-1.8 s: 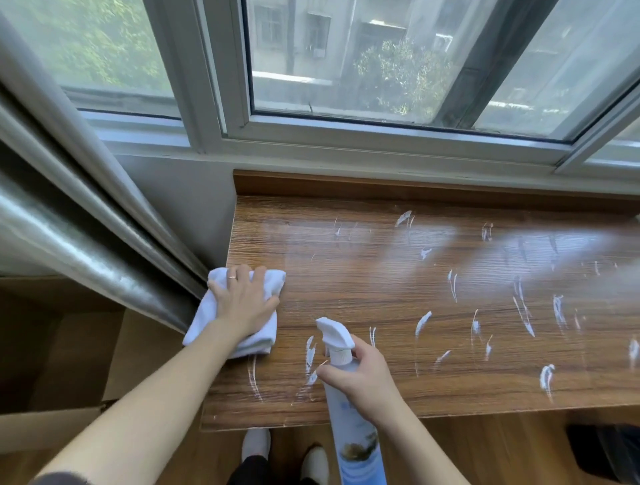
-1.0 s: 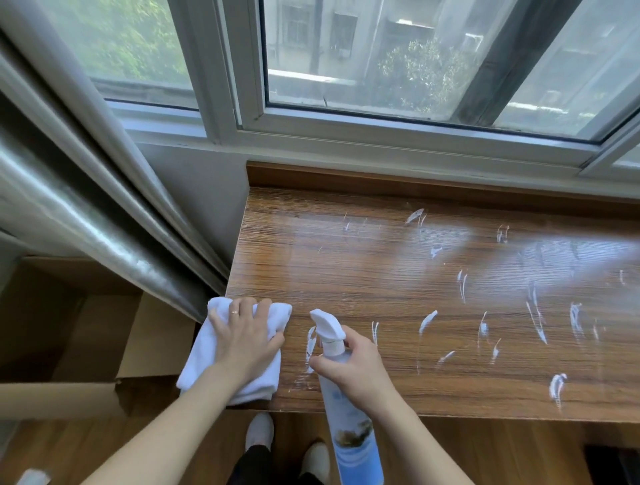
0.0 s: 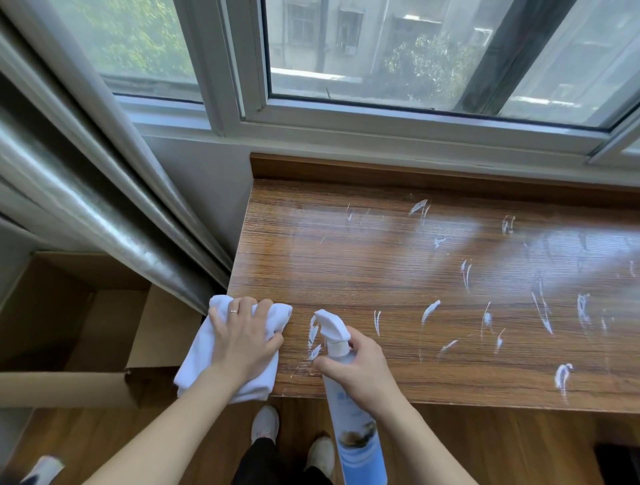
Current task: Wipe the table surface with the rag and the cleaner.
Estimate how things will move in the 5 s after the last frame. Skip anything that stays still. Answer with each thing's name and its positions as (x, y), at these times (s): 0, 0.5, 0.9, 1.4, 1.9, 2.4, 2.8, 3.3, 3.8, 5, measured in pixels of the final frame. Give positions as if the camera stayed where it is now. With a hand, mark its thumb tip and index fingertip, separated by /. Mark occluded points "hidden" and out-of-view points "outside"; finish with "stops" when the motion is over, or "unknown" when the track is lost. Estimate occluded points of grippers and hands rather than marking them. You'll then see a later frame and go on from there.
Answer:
white folded rag: (235, 348) (248, 278) (237, 332) (244, 277) (247, 271) (241, 302) (235, 333) (245, 287) (232, 347) (236, 328)
spray bottle of blue cleaner: (350, 410) (351, 428) (342, 444) (328, 445) (317, 445) (327, 437) (334, 427) (345, 434) (334, 426) (346, 462)
left hand: (273, 329)/(264, 312) (280, 262)/(270, 250) (273, 315)/(264, 299) (276, 261)/(268, 250) (278, 255)/(271, 239) (275, 288)/(267, 274) (272, 310)/(261, 299) (278, 273)/(264, 265) (269, 325)/(256, 309) (272, 309)/(259, 298)
right hand: (314, 359)/(321, 346) (316, 383)/(324, 371) (306, 398)/(316, 387) (292, 408)/(297, 392) (279, 408)/(288, 392) (295, 391)/(302, 372) (303, 381)/(309, 365) (318, 387)/(322, 368) (303, 380)/(306, 360) (315, 412)/(319, 388)

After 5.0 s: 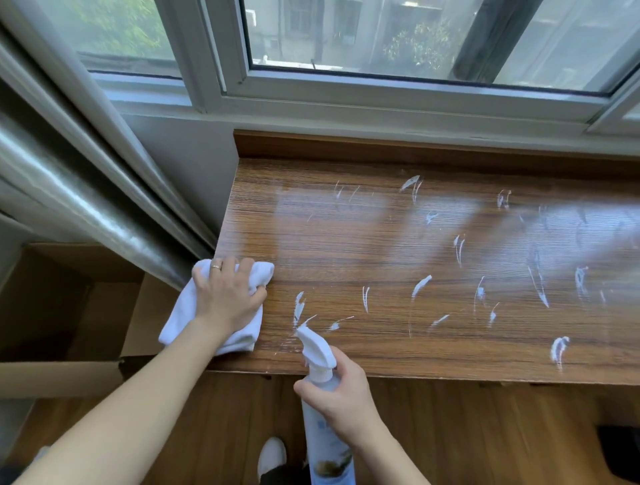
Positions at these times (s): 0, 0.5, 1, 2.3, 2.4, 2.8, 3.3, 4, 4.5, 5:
white folded rag: (218, 306) (228, 264) (212, 328) (273, 295) (267, 308) (259, 348) (270, 272) (265, 339) (275, 274) (268, 348)
spray bottle of blue cleaner: (326, 435) (321, 461) (308, 475) (349, 455) (353, 455) (356, 446) (367, 450) (360, 425) (371, 440) (370, 419)
left hand: (255, 286)/(242, 277) (261, 245)/(247, 236) (253, 310)/(240, 300) (319, 279)/(300, 261) (315, 301)/(296, 275) (306, 331)/(293, 307) (308, 252)/(295, 238) (309, 320)/(297, 307) (313, 259)/(296, 252) (313, 329)/(301, 314)
right hand: (294, 384)/(300, 362) (296, 409)/(304, 390) (287, 409)/(301, 396) (322, 395)/(331, 383) (327, 394)/(334, 377) (324, 388)/(333, 371) (339, 398)/(343, 373) (330, 372)/(338, 355) (341, 385)/(346, 367) (342, 366)/(349, 350)

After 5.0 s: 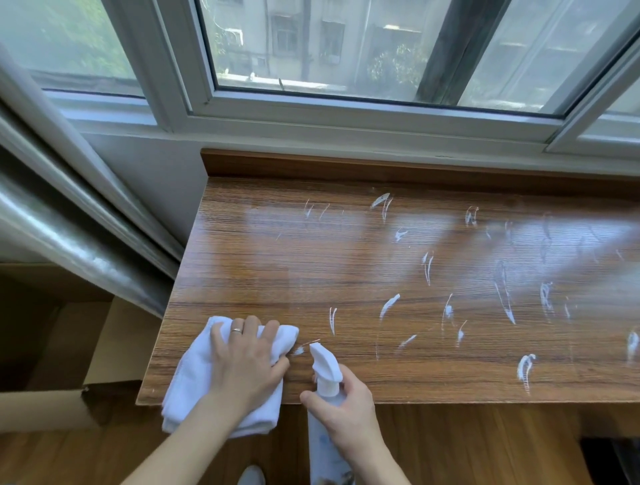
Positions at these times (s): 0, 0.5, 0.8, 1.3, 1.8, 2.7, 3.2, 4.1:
white folded rag: (228, 376) (243, 286) (239, 309) (236, 327) (235, 321) (246, 257) (252, 237) (254, 243)
spray bottle of blue cleaner: (329, 453) (328, 446) (338, 435) (348, 365) (327, 309) (337, 274) (344, 272) (366, 258)
left hand: (276, 354)/(265, 338) (282, 270)/(269, 260) (277, 297)/(264, 288) (280, 313)/(268, 300) (277, 305)/(269, 297) (282, 248)/(273, 242) (284, 223)/(274, 220) (290, 228)/(277, 225)
right hand: (302, 395)/(310, 378) (296, 392)/(304, 372) (309, 380)/(314, 365) (311, 314)/(327, 311) (298, 269)/(309, 266) (309, 235)/(319, 234) (316, 233)/(327, 239) (335, 218)/(345, 223)

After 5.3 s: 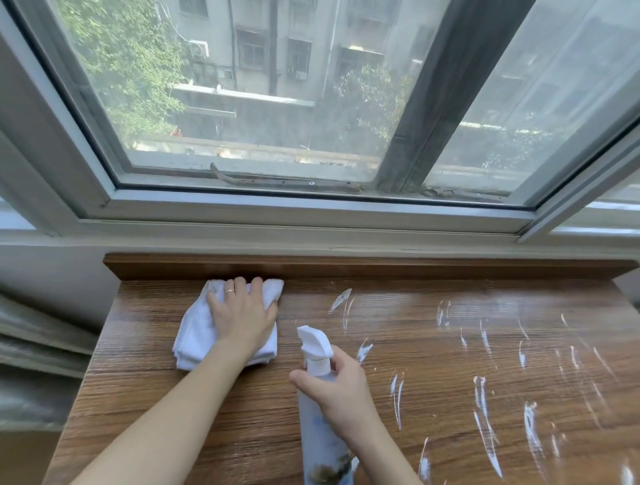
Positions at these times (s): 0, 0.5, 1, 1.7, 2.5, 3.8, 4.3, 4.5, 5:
white folded rag: (229, 323) (217, 402) (235, 317) (212, 416) (221, 387) (211, 435) outside outside outside
spray bottle of blue cleaner: (324, 438) (323, 428) (329, 433) (327, 469) outside outside outside outside outside
left hand: (268, 310)/(250, 297) (268, 384)/(251, 352) (271, 306)/(255, 292) (263, 395)/(250, 372) (268, 372)/(250, 357) (271, 426)/(250, 377) outside outside/(228, 484) outside/(229, 464)
right hand: (292, 375)/(305, 371) (291, 369)/(304, 366) (296, 374)/(310, 371) (294, 402)/(308, 398) outside outside outside outside outside

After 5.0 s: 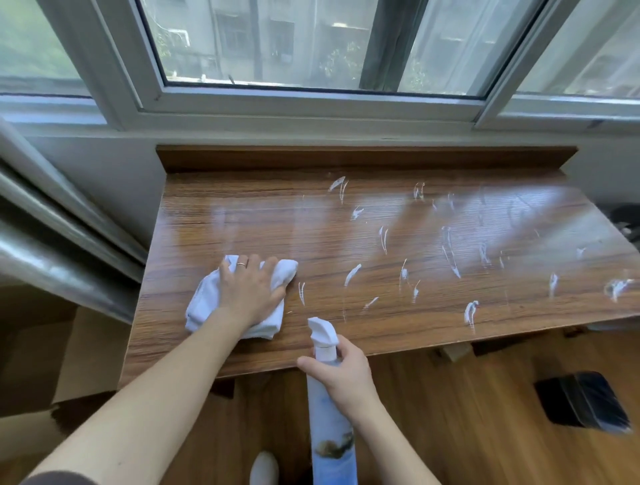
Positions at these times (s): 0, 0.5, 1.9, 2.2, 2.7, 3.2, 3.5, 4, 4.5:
white folded rag: (241, 297) (238, 341) (248, 291) (248, 291) (265, 337) (263, 281) (268, 323) (271, 327) (272, 308)
spray bottle of blue cleaner: (329, 417) (333, 423) (356, 389) (354, 387) (359, 379) (367, 385) (372, 386) (375, 378) (376, 376)
left hand: (278, 285)/(266, 270) (280, 319)/(268, 306) (284, 269)/(268, 266) (284, 269)/(267, 264) (305, 313)/(290, 298) (295, 260)/(284, 254) (305, 303)/(291, 293) (308, 299)/(291, 287) (307, 288)/(288, 279)
right hand: (296, 361)/(313, 359) (298, 366)/(311, 359) (317, 343)/(330, 338) (317, 339)/(331, 341) (327, 330)/(331, 323) (333, 336)/(340, 333) (338, 337)/(347, 335) (342, 332)/(350, 329) (342, 329)/(350, 325)

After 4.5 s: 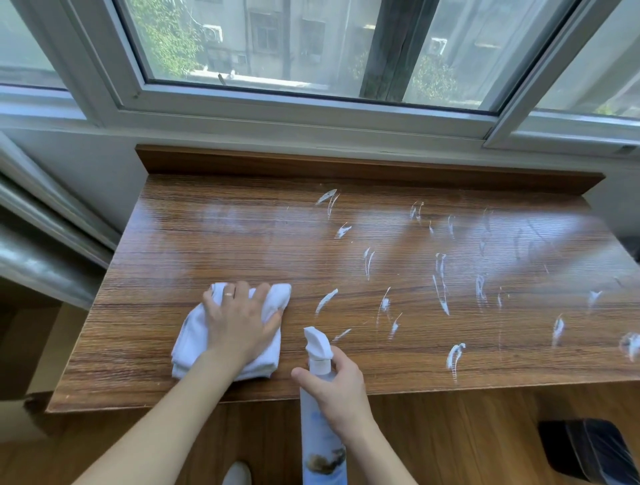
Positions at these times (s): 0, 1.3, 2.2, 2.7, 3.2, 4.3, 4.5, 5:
white folded rag: (230, 331) (227, 366) (228, 373) (241, 287) (233, 335) (231, 351) (231, 348) (247, 275)
spray bottle of blue cleaner: (322, 431) (323, 428) (324, 426) (327, 417) (351, 400) (324, 318) (326, 311) (333, 290)
left hand: (271, 313)/(254, 300) (280, 357)/(254, 325) (281, 356)/(257, 339) (280, 275)/(260, 261) (276, 322)/(258, 310) (276, 338)/(260, 326) (278, 334)/(262, 322) (291, 260)/(268, 258)
right hand: (292, 370)/(305, 365) (291, 365)/(306, 361) (292, 362)/(310, 361) (296, 357)/(309, 349) (313, 342)/(324, 333) (290, 261)/(308, 268) (292, 256)/(310, 261) (293, 244)/(304, 245)

